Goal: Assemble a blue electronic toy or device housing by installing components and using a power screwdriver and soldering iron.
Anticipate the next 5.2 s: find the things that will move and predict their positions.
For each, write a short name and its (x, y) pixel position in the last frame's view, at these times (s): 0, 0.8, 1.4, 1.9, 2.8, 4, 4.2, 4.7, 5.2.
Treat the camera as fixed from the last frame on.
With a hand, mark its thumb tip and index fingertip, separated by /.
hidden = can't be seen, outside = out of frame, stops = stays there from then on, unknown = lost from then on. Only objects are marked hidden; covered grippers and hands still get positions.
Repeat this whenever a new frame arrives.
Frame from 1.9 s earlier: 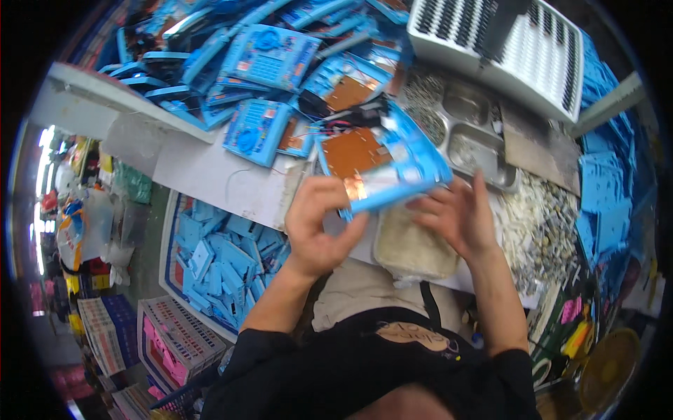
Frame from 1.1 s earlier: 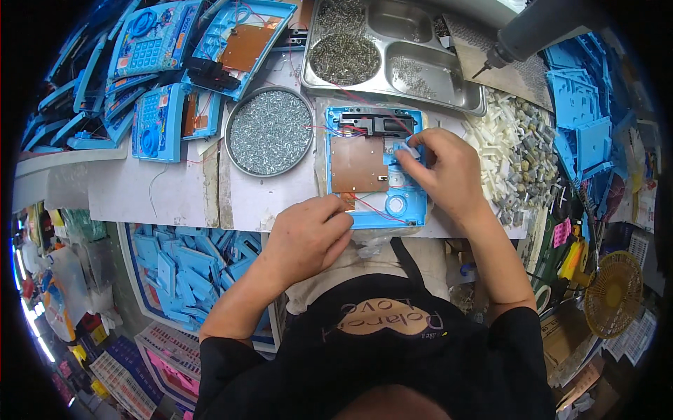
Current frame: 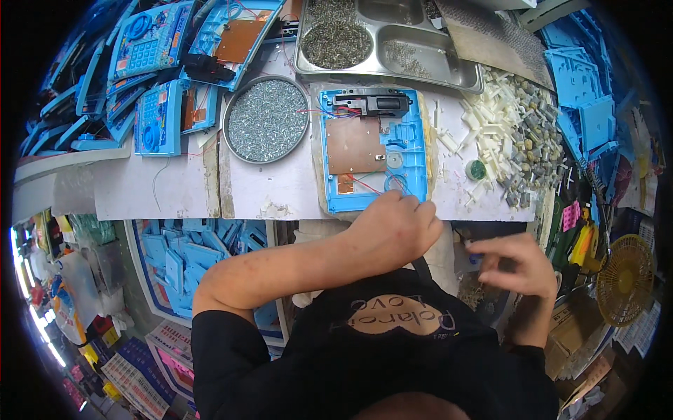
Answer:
white plastic latch: hidden hidden hidden hidden hidden hidden (448, 55) (442, 48) (460, 45)
left hand: (412, 235)/(425, 220) (341, 266)/(340, 254) (337, 224)/(338, 213) (335, 225)/(338, 215) (338, 220)/(339, 208) (437, 60)/(433, 54) (442, 67)/(440, 52) (433, 47)/(429, 46) (445, 48)/(449, 61)
right hand: (483, 271)/(474, 242) (348, 221)/(343, 203) (510, 6)/(508, 4) unknown

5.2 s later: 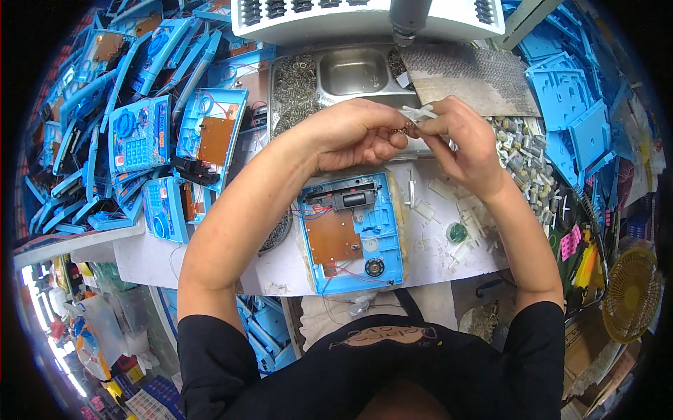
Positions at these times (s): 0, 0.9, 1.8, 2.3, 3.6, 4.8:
white plastic latch: (419, 113) (426, 99) (407, 284) (439, 271) (370, 243) (380, 241)
small metal spring: (408, 129) (398, 138) (377, 273) hidden hidden hidden
left hand: (405, 120)/(412, 130) (407, 123)/(393, 146) (370, 275)/(386, 270) (389, 242)/(386, 229) (353, 240)/(347, 238) (442, 146)/(436, 140)
right hand: (424, 136)/(425, 127) (420, 126)/(428, 117) (415, 294)/(410, 269) (459, 276)/(432, 250) (387, 250)/(376, 234) (516, 159)/(517, 156)

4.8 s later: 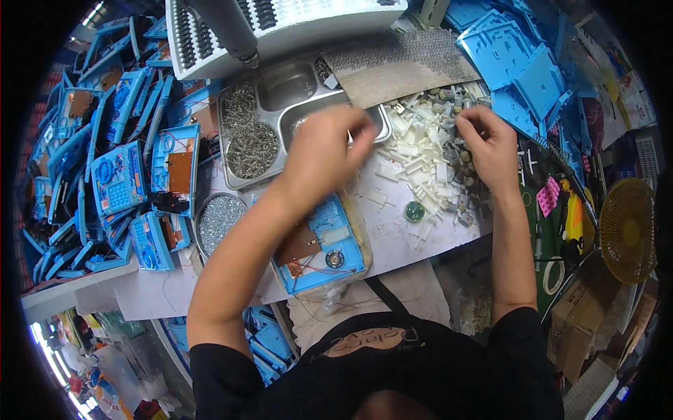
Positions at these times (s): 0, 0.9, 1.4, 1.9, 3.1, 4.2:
small silver motor: hidden (433, 193) (413, 210) (363, 252) (342, 275) (332, 211)
small gray motor weight: hidden hidden (362, 252) (361, 268) (337, 277) hidden
left hand: (369, 131)/(364, 127) (380, 66)/(374, 64) (354, 259)/(355, 248) (356, 277)/(344, 261) (338, 285)/(329, 277) (319, 271)/(321, 258)
right hand: (456, 124)/(457, 122) (441, 207)/(432, 180) (427, 214)/(413, 199) (366, 270)/(348, 236) (359, 284)/(341, 275) (342, 215)/(330, 199)

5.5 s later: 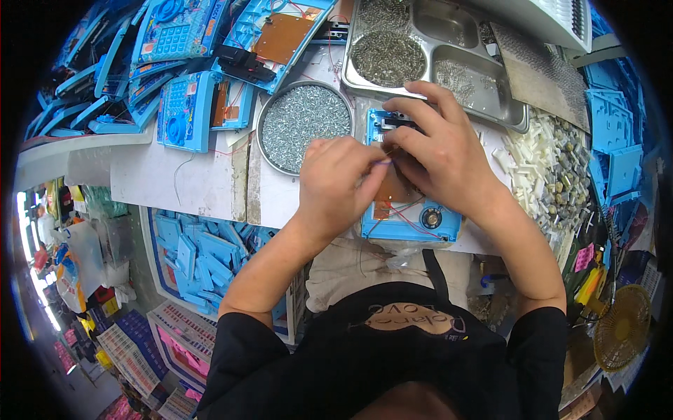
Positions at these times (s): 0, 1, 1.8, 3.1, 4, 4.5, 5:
black soldering iron: hidden hidden hidden (558, 231) (483, 161) (518, 237) (515, 232)
left hand: (381, 167)/(382, 156) (425, 177)/(441, 157) (436, 176)/(442, 170) (428, 164)/(430, 159) (434, 168)/(434, 162) (435, 177)/(440, 169) (434, 177)/(439, 170)
right hand: (404, 154)/(402, 138) (445, 173)/(456, 167) (611, 247)/(609, 239) (539, 234)/(559, 202) (456, 169)/(474, 131) (502, 234)/(515, 218) (497, 230)/(510, 216)

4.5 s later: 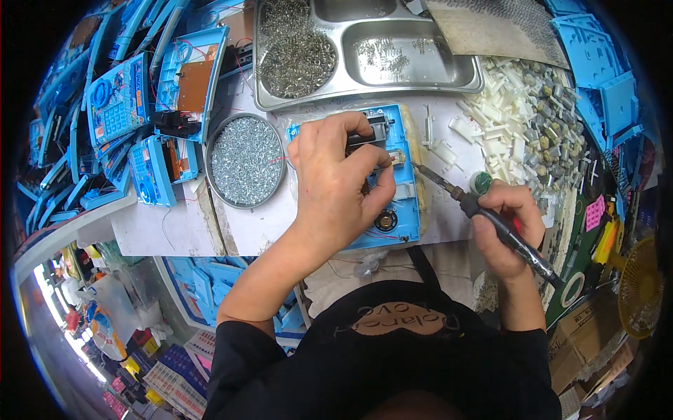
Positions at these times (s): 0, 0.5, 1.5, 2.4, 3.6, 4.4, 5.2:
black soldering iron: (492, 220) (485, 216) (485, 223) (486, 217) (481, 211) (491, 202) (495, 203)
left hand: (380, 173)/(381, 165) (379, 174)/(380, 165) (380, 175)/(379, 164) (379, 177)/(379, 166) (383, 165)/(383, 156) (307, 184)/(296, 162) (348, 194)/(345, 186)
right hand: (471, 220)/(484, 199) (463, 217)/(476, 197) (469, 221)/(484, 207) (468, 215)/(482, 201) (461, 211)/(476, 194) (476, 204)/(490, 184) (477, 205)/(494, 187)

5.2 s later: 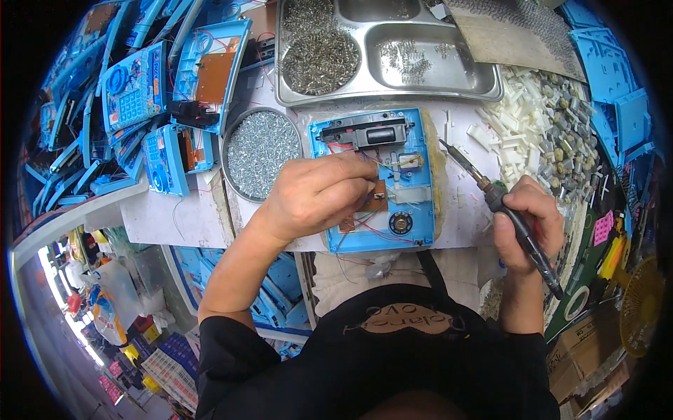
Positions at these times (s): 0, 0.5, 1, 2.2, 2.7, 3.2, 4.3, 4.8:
black soldering iron: (509, 212) (509, 209) (504, 207) (409, 147) (415, 145) (486, 194) (454, 214) (466, 213)
left hand: (365, 194)/(363, 186) (348, 200)/(361, 188) (316, 168)/(319, 140) (383, 168)/(379, 157) (376, 162)/(377, 155) (367, 161)/(358, 159) stops
right hand: (491, 214)/(509, 196) (492, 209)/(510, 188) (490, 213)/(510, 187) (392, 156)/(388, 112) (392, 159)/(390, 112) (463, 198)/(480, 168) (437, 212)/(442, 198) (450, 210)/(457, 196)

